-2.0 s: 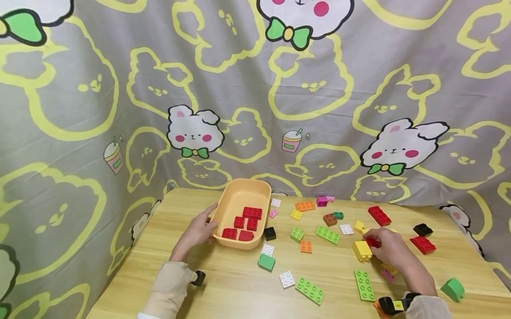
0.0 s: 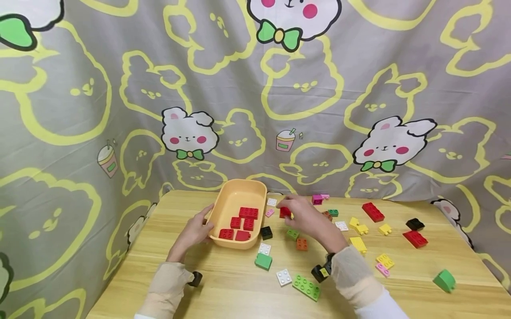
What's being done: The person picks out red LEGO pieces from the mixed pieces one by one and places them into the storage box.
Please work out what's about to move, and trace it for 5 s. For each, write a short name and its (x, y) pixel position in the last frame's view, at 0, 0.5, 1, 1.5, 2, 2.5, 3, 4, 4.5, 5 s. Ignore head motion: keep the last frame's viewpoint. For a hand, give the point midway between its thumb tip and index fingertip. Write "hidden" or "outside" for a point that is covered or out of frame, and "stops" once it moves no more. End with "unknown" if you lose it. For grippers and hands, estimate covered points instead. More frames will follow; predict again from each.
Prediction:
small red square brick: (285, 213) (259, 208) (237, 206) (223, 208) (223, 216) stops
right hand: (281, 215) (255, 211) (233, 210) (222, 210) (222, 219) (222, 216) (250, 200) (333, 215) (378, 226) (406, 238)

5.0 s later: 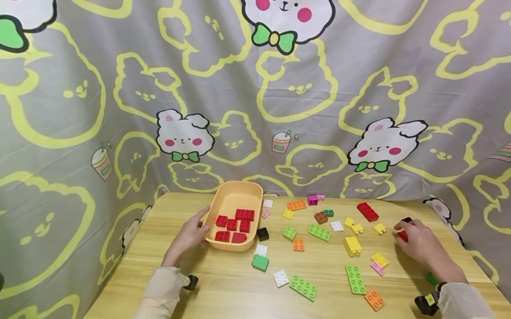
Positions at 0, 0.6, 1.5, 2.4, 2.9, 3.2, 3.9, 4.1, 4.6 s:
red sloped brick: (403, 236) (404, 234) (407, 237) (390, 225) (365, 217) (349, 211) (311, 207) (302, 205) (275, 196)
right hand: (399, 237) (404, 238) (407, 240) (386, 228) (360, 221) (348, 214) (310, 210) (300, 209) (272, 200)

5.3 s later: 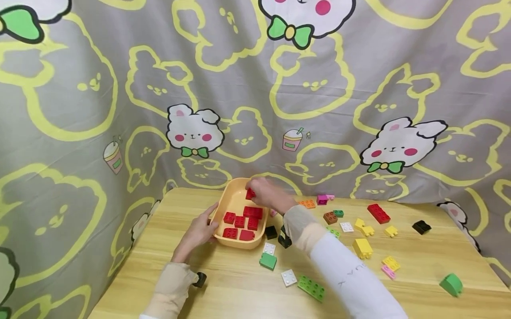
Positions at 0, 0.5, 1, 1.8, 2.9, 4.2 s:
red sloped brick: (251, 193) (235, 197) (233, 204) (236, 208) stops
right hand: (250, 197) (237, 202) (234, 207) (235, 198) (323, 200) (374, 212)

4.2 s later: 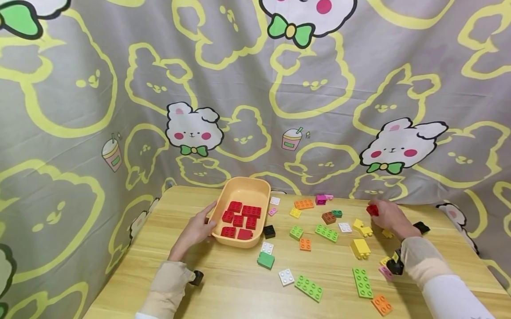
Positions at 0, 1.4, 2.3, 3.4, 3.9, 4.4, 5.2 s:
long red rectangular brick: (374, 210) (363, 200) (324, 200) (283, 190) (259, 187) (246, 193) (248, 198)
right hand: (373, 212) (361, 200) (320, 202) (279, 191) (256, 187) (243, 196) (248, 200)

